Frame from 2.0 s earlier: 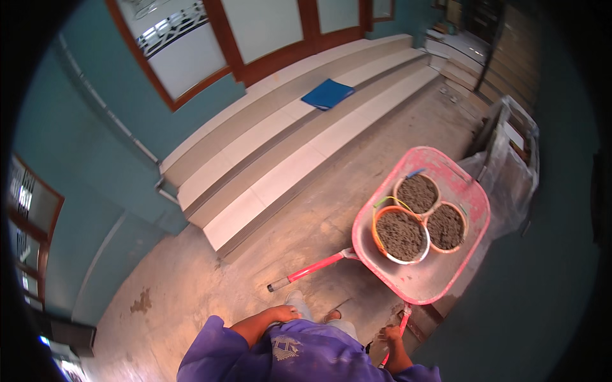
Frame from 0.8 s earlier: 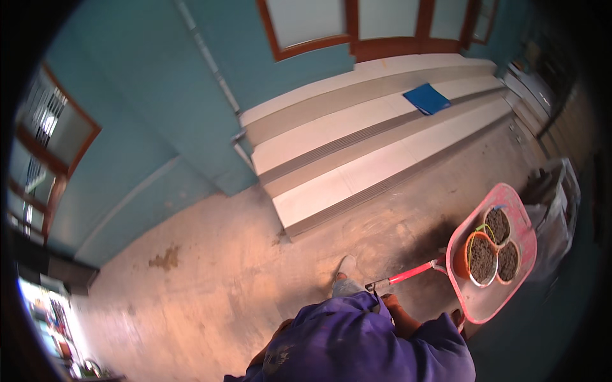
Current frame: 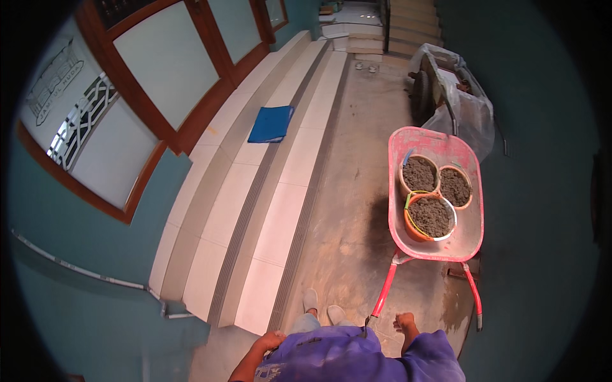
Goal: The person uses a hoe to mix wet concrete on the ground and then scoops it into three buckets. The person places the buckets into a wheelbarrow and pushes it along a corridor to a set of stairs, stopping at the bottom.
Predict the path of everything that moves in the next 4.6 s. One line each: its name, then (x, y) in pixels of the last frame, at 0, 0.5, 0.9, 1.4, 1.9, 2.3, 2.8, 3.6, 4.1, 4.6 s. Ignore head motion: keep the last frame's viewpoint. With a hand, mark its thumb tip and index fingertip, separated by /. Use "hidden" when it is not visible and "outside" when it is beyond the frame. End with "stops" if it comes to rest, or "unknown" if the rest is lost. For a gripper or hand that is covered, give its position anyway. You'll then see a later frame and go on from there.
left hand: (289, 336)/(286, 336) (283, 306)/(281, 308) (284, 281)/(283, 282) (319, 217)/(317, 217) (340, 179)/(333, 181) (343, 167)/(338, 168) (348, 173)/(342, 172) (354, 172)/(349, 172) stops
right hand: (396, 315)/(395, 319) (365, 306)/(366, 308) (373, 297)/(371, 301) (411, 220)/(409, 224) (387, 258)/(385, 258) (381, 239)/(378, 241) (409, 229)/(404, 231) (407, 228)/(403, 231) (404, 231)/(402, 234) (403, 231)/(401, 232)

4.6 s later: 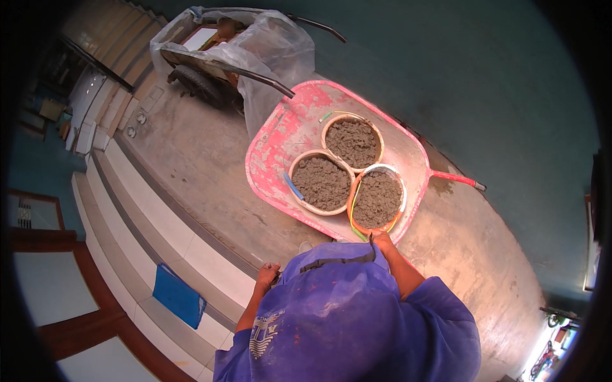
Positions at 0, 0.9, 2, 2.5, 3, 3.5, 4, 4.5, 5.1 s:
orange and white bucket of concrete with yellow-green handle: (377, 200) (377, 200) (377, 200) (377, 200) (377, 200) (383, 197) (379, 195) (380, 188) (379, 182)
left hand: (280, 264)/(276, 269) (285, 264)/(283, 266) (284, 265)/(287, 260) (283, 266)/(285, 262) (285, 265)/(286, 262) (284, 265)/(282, 268) (282, 275)/(279, 280) (293, 227)/(292, 231) (297, 190)/(294, 194)
right hand: (368, 237)/(367, 239) (372, 230)/(371, 235) (358, 221)/(362, 225) (361, 224)/(365, 226) (362, 226)/(366, 226) (360, 227)/(364, 229) (362, 217)/(367, 224) (367, 209)/(369, 214) (369, 210)/(372, 216)

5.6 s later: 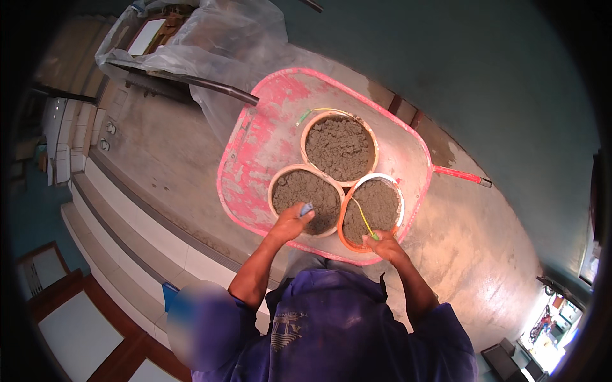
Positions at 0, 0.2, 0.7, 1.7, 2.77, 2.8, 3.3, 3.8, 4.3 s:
left hand: (312, 213)/(306, 214) (326, 217)/(319, 218) (327, 217)/(318, 222) (269, 227)/(253, 221) (179, 261)/(182, 262) (179, 258)/(182, 258) (142, 185)/(146, 187) (122, 69)/(128, 69) (180, 51)/(183, 52)
right hand: (365, 238)/(368, 240) (356, 244)/(360, 246) (353, 243)/(361, 242) (347, 242)/(351, 240) (207, 211)/(212, 214) (203, 208)/(210, 211) (150, 127)/(156, 128) (159, 50)/(163, 51) (185, 52)/(188, 55)

